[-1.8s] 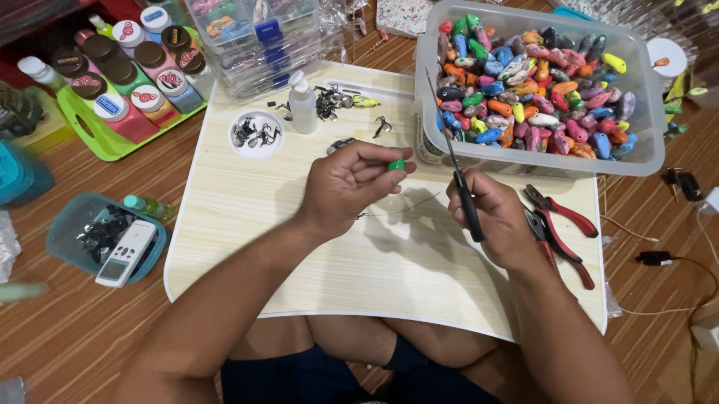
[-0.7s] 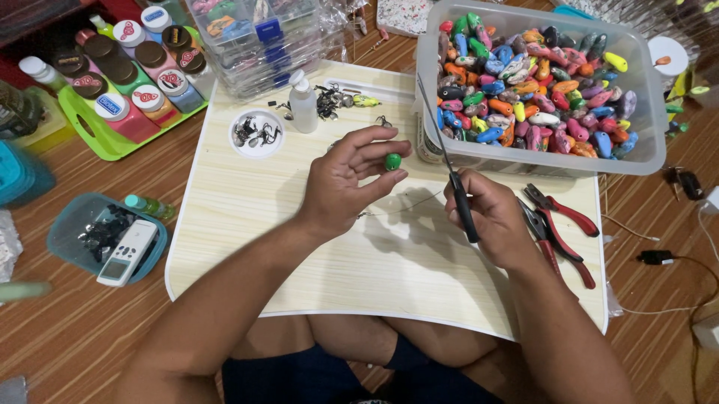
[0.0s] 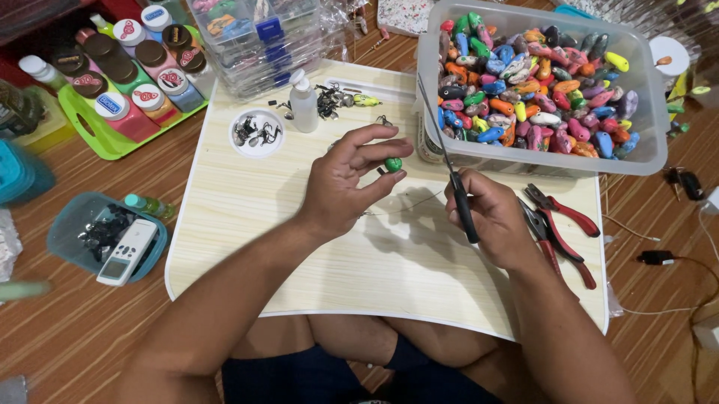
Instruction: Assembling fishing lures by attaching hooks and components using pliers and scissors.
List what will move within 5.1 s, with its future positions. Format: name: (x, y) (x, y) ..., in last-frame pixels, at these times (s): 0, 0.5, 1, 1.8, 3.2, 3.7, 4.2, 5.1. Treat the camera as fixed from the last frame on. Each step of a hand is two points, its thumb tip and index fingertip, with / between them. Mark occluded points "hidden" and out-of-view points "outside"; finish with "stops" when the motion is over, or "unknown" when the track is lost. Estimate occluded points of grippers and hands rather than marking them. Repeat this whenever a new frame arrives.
black-handled scissors: (453, 174) (452, 175) (420, 195) stops
left hand: (405, 173)/(395, 133) (407, 179)/(405, 155) (381, 171)/(391, 153) (389, 188)/(393, 163) (387, 184)/(391, 163) (385, 183)/(389, 161) stops
right hand: (448, 214)/(453, 213) (443, 217)/(452, 213) (413, 225)/(450, 201) (412, 226)/(454, 203) stops

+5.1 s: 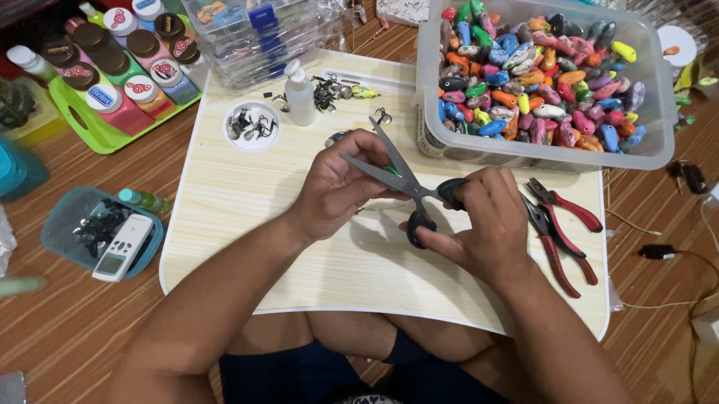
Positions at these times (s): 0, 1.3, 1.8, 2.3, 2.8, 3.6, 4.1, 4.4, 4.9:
green lure body: (392, 174) (400, 165) (382, 160) hidden hidden (370, 188) (368, 182) (370, 179) (397, 155)
black-handled scissors: (418, 191) (540, 112) (549, 100) (540, 108) stops
fishing hook with wire leader: (363, 209) (363, 209) (363, 209) (354, 212) (353, 212) (412, 198) (418, 189) (421, 190) (487, 207)
left hand: (384, 182)/(386, 154) (405, 187)/(407, 153) (396, 170)/(400, 155) (341, 215)/(346, 211) (339, 220)/(342, 208) (398, 205)/(393, 200) (398, 200)/(392, 195) (401, 201)/(390, 198) (399, 170)/(410, 138)
right hand: (409, 218)/(453, 207) (526, 154)/(551, 156) (547, 144)/(579, 157) (549, 137)/(563, 139) (404, 211)/(403, 200) (425, 206)/(420, 195) (472, 183)/(477, 175) (514, 184)/(524, 178) (499, 157)/(499, 150)

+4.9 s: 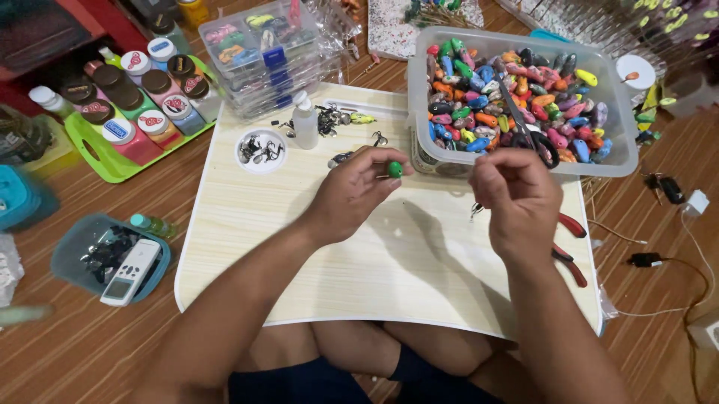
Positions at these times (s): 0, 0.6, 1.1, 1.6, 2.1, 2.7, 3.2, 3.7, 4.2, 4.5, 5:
green lure body: (394, 169) (387, 160) (387, 159) (389, 167) (399, 180) (403, 183) (402, 185) (402, 187) (404, 191) stops
fishing hook with wire leader: (476, 209) (406, 203) (400, 200) (404, 195) (403, 206) (402, 211) stops
left hand: (397, 182)/(406, 154) (377, 161)/(385, 133) (369, 157)/(384, 138) (371, 159)/(388, 144) (383, 171)/(401, 160) (389, 177)/(404, 165) (388, 178)/(401, 169) (388, 180)/(402, 171) (390, 184)/(401, 177) (396, 192)/(404, 184) (399, 186)/(405, 178)
right hand: (484, 168)/(484, 162) (422, 187)/(417, 183) (409, 193)/(412, 180) (405, 195)/(408, 184) (408, 199)/(412, 188) (412, 199)/(413, 189) (412, 197)/(411, 191) (410, 198)/(409, 193) (412, 200)/(412, 196) (412, 200)/(410, 195) (412, 196)/(410, 188)

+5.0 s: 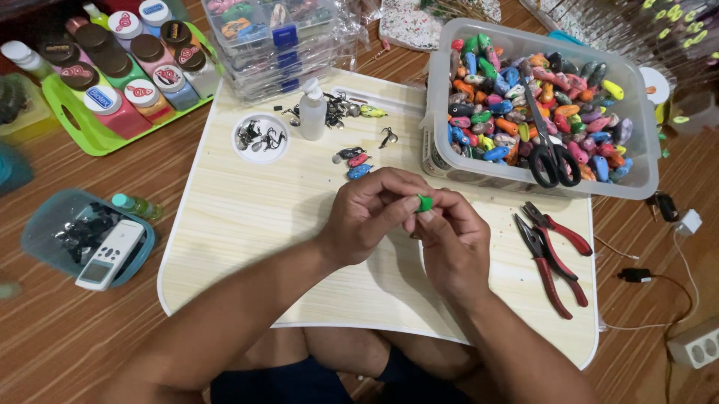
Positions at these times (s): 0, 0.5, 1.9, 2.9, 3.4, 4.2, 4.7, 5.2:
green lure body: (424, 203) (407, 176) (407, 191) (407, 198) (409, 204) (415, 202) (396, 175) (396, 185)
fishing hook with wire leader: (415, 232) (412, 195) (407, 231) (405, 230) (401, 233) (406, 232) (395, 233) (394, 250)
left hand: (415, 202)/(422, 193) (398, 173)/(402, 166) (391, 181)/(411, 171) (392, 186)/(409, 177) (394, 191)/(407, 185) (404, 196)/(411, 192) (387, 169)/(400, 152) (414, 198)/(392, 172)
right hand: (425, 211)/(423, 202) (415, 205)/(404, 183) (415, 214)/(413, 206) (414, 215)/(410, 210) (409, 218)/(407, 213) (412, 212)/(409, 201) (397, 217)/(398, 208) (393, 215)/(399, 215)

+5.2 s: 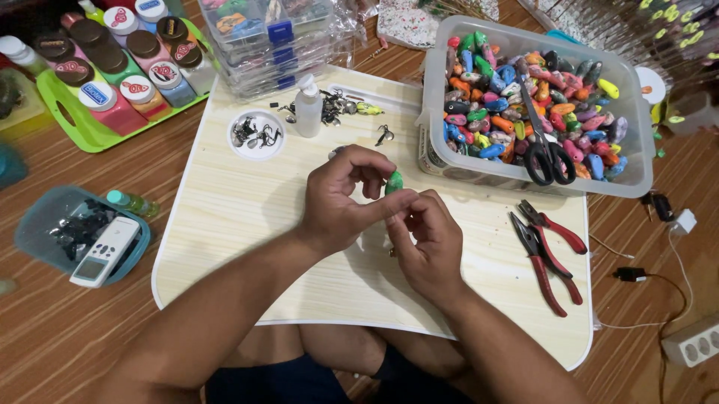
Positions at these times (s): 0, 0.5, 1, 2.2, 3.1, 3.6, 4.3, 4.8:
green lure body: (394, 182) (393, 178) (408, 204) (404, 209) (395, 224) (393, 226) (389, 222) (404, 222)
fishing hook with wire leader: (392, 247) (394, 233) (388, 212) (389, 219) (378, 219) (378, 220) (373, 216) (385, 218)
left hand: (412, 195)/(391, 168) (401, 185)/(385, 171) (415, 202)/(419, 194) (413, 212)/(416, 201) (403, 239)/(408, 231) (406, 245)/(409, 237) (402, 239)/(404, 232) (406, 231)/(423, 199)
right hand: (391, 212)/(397, 212) (396, 207)/(397, 201) (428, 202)/(436, 192) (425, 207)/(424, 196) (428, 226)/(439, 250) (433, 235)/(438, 255) (440, 232)/(440, 244) (423, 231)/(415, 221)

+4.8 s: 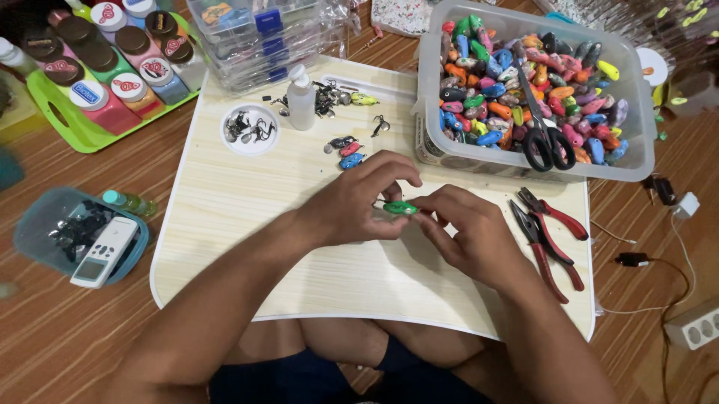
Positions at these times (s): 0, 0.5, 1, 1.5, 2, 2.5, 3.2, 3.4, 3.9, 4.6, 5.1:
green lure body: (400, 208) (423, 190) (427, 191) (427, 189) (424, 194) (424, 188) (429, 188) (427, 186) (433, 188) (424, 194) (424, 194)
fishing hook with wire leader: (381, 203) (408, 183) (412, 193) (410, 194) (412, 200) (412, 198) (422, 201) (420, 200) (432, 205) (424, 212) (426, 209)
left hand: (402, 217)/(419, 183) (397, 188)/(402, 180) (405, 195)/(406, 192) (402, 179)/(412, 176) (403, 195)/(410, 189) (402, 184)/(407, 186) (402, 188)/(413, 194) (405, 187)/(413, 186) (417, 202)/(419, 184) (419, 207)/(422, 182) (418, 202)/(422, 178)
right hand: (420, 216)/(411, 206) (437, 201)/(434, 187) (432, 195)/(430, 182) (434, 192)/(431, 184) (433, 194)/(431, 184) (458, 185)/(457, 184) (464, 175)/(462, 175) (449, 187)/(447, 181) (450, 182)/(447, 173) (439, 187)/(437, 181) (444, 185)/(441, 179)

